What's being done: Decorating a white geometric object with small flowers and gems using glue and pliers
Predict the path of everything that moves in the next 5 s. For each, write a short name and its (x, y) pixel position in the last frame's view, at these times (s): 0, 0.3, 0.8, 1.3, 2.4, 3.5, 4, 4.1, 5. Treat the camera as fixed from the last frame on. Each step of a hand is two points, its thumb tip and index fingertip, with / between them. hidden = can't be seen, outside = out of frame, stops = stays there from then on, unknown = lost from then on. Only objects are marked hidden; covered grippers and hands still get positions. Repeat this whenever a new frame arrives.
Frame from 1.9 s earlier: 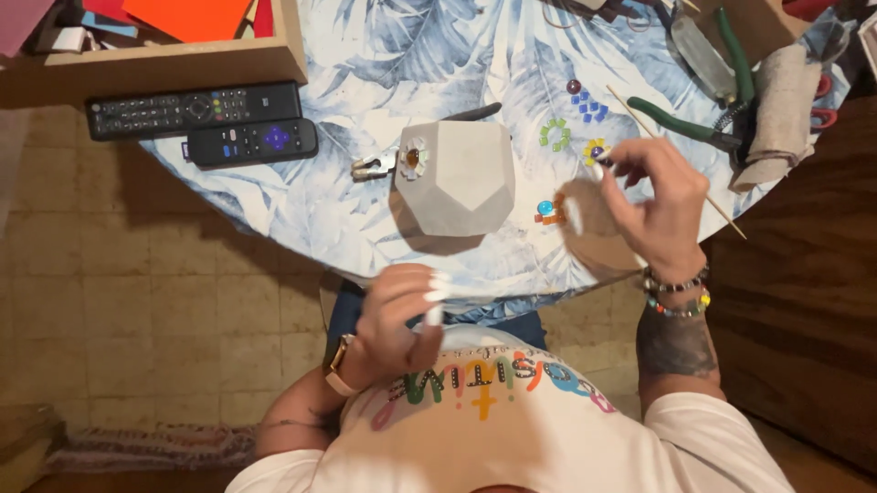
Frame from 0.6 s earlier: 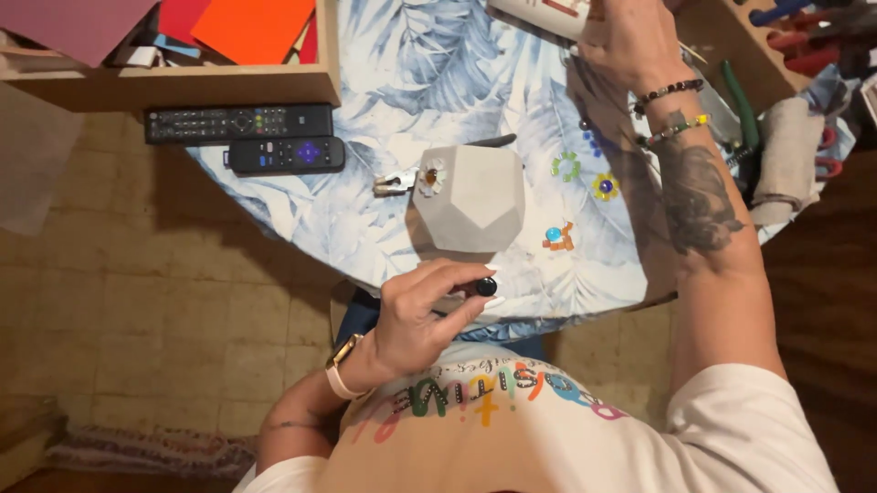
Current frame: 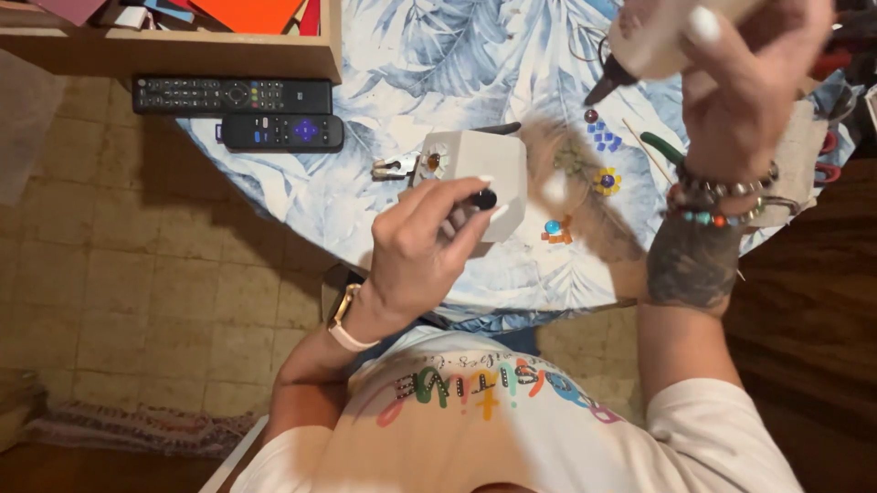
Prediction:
black round glass gem: (485, 199) (483, 188) (484, 177) (482, 180) (483, 180) (483, 185) (485, 187) (486, 188) (505, 204)
white glue bottle with red lettering: (647, 29) (724, 66) (710, 75) (698, 73) (694, 80) (693, 83) (697, 82) (699, 85) (613, 44)
left hand: (489, 212)/(483, 189) (483, 195)/(478, 180) (481, 186)/(478, 165) (477, 188)/(479, 166) (475, 190)/(479, 169) (482, 193)/(479, 174) (479, 197)/(478, 175) (480, 196)/(477, 177) (511, 212)/(500, 195)

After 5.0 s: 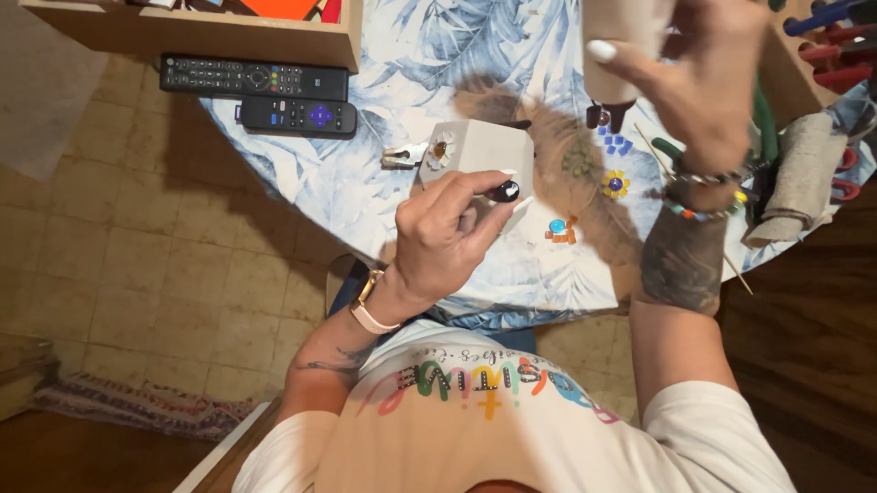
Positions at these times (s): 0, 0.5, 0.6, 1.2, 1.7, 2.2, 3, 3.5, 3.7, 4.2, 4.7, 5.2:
black round glass gem: (507, 190) (506, 197) (507, 200) (529, 250) (536, 241) (544, 233) (548, 215) (543, 218) (542, 211) (550, 203) (547, 205) (543, 208)
white glue bottle with red lettering: (623, 41) (528, 31) (526, 28) (539, 36) stops
left hand: (513, 199)/(503, 180) (513, 204)/(503, 184) (516, 211)/(505, 190) (516, 256)/(538, 248) (519, 254)/(540, 241) (282, 307)/(293, 316) (257, 294)/(256, 298) (267, 292)/(272, 284) (308, 333)/(302, 321) (463, 254)/(452, 129) (471, 235)/(512, 113) (475, 237)/(516, 117)
right hand: (592, 37)/(633, 1) (535, 54)/(553, 9) (530, 55)/(551, 9) (526, 257)/(538, 258) (534, 232)/(529, 243) (543, 230)/(557, 224) (544, 219)/(566, 211) (539, 214)/(554, 205) (539, 210)/(549, 200) (546, 204)/(561, 190) (544, 204)/(559, 191) (540, 210)/(554, 196)

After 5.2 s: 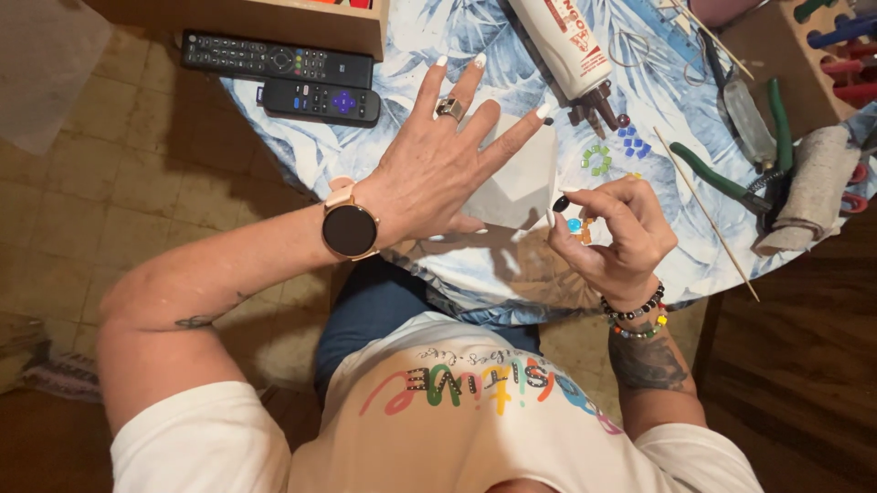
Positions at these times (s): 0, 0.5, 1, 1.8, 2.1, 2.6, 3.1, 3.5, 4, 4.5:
black round glass gem: (560, 204) (560, 207) (563, 201) (533, 153) (526, 150) (522, 151) (523, 153) (525, 154) (520, 156) (516, 153)
left hand: (487, 230)/(539, 111) (476, 231)/(539, 116) (482, 239)/(539, 116) (481, 234)/(460, 100) (474, 232)/(439, 134) (477, 211)/(454, 94) (477, 209)/(457, 104) stops
right hand: (557, 206)/(572, 192) (557, 207)/(572, 194) (560, 203)/(576, 189) (533, 157)/(542, 140) (525, 159)/(534, 136) (525, 157)/(532, 136) (530, 167)/(543, 134) (561, 169)/(537, 158) (559, 174)/(535, 157) (556, 170)/(525, 151)

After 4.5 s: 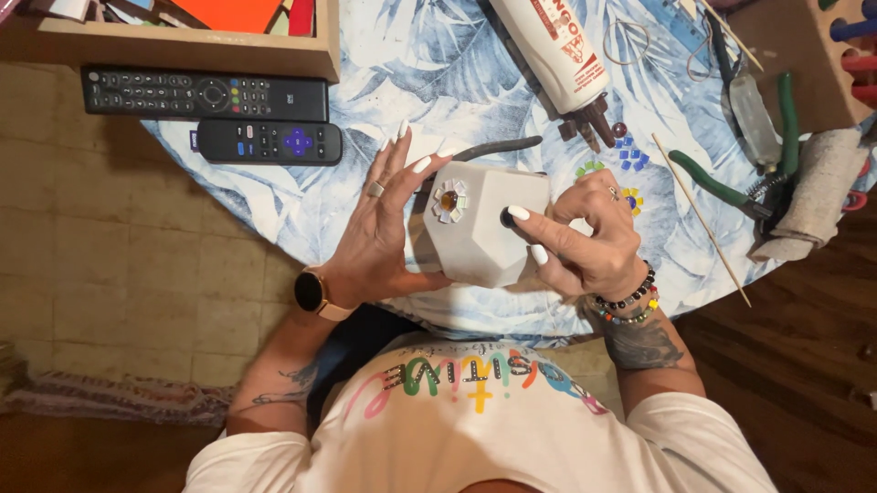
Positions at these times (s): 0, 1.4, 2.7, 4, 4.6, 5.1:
white glue bottle with red lettering: (554, 49) (554, 49) (554, 49) (554, 49) (554, 49) (572, 32)
left hand: (468, 276)/(428, 162) (468, 276)/(431, 162) (475, 274)/(432, 175) (468, 310)/(429, 183) (455, 290)/(411, 206) (478, 314)/(421, 215)
right hand: (555, 236)/(519, 215) (544, 258)/(521, 212) (542, 257)/(521, 213) (670, 208)/(636, 173) (658, 121)/(661, 118) (567, 69)/(591, 9)

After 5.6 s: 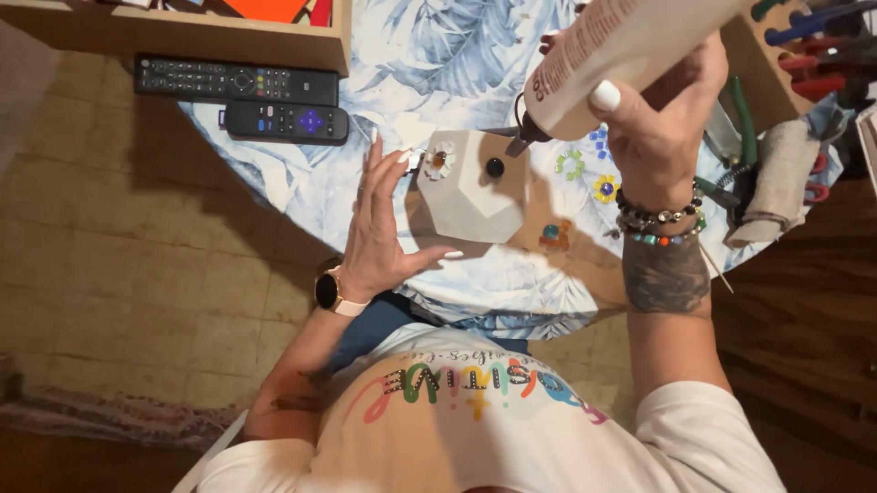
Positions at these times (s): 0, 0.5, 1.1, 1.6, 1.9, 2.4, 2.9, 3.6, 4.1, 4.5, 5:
white glue bottle with red lettering: (623, 48) (638, 48) (648, 53) (644, 51) (645, 52) (665, 54) (673, 77) (679, 95) (683, 114) (680, 117) (668, 128)
right hand: (607, 95)/(645, 24) (567, 117)/(645, 30) (565, 119)/(635, 44) (561, 117)/(617, 40) (562, 116)/(636, 40) (577, 123)/(673, 54) (581, 137)/(677, 75) (581, 153)/(687, 91) (571, 172)/(667, 94) (564, 174)/(650, 103) (551, 188)/(591, 119)

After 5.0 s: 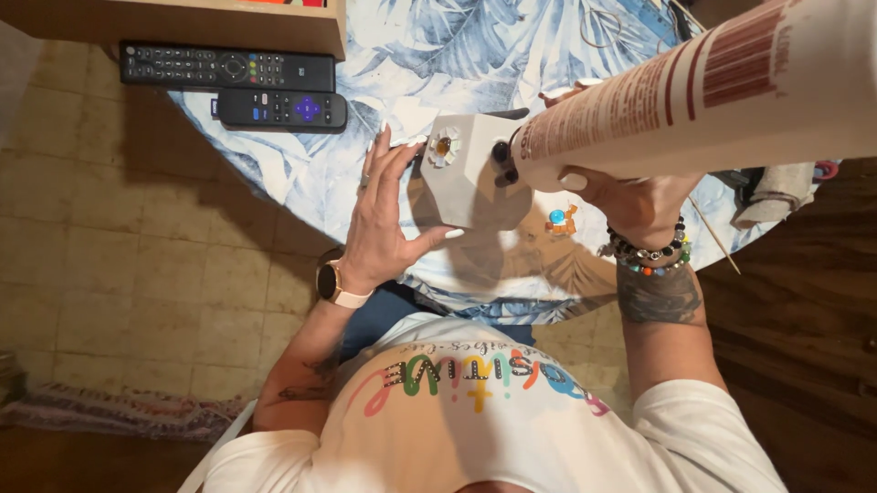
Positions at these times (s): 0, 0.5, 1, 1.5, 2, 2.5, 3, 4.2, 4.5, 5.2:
white glue bottle with red lettering: (692, 104) (680, 101) (667, 81) (661, 72) (660, 63) (659, 62) (679, 66) (694, 93) (694, 92) (690, 78)
right hand: (566, 170)/(609, 96) (555, 168)/(590, 108) (543, 153)/(585, 82) (536, 152)/(582, 66) (543, 138)/(591, 55) (541, 135)/(584, 58) (578, 124)/(705, 52) (584, 153)/(683, 83) (583, 151)/(683, 75) (588, 133)/(723, 62)

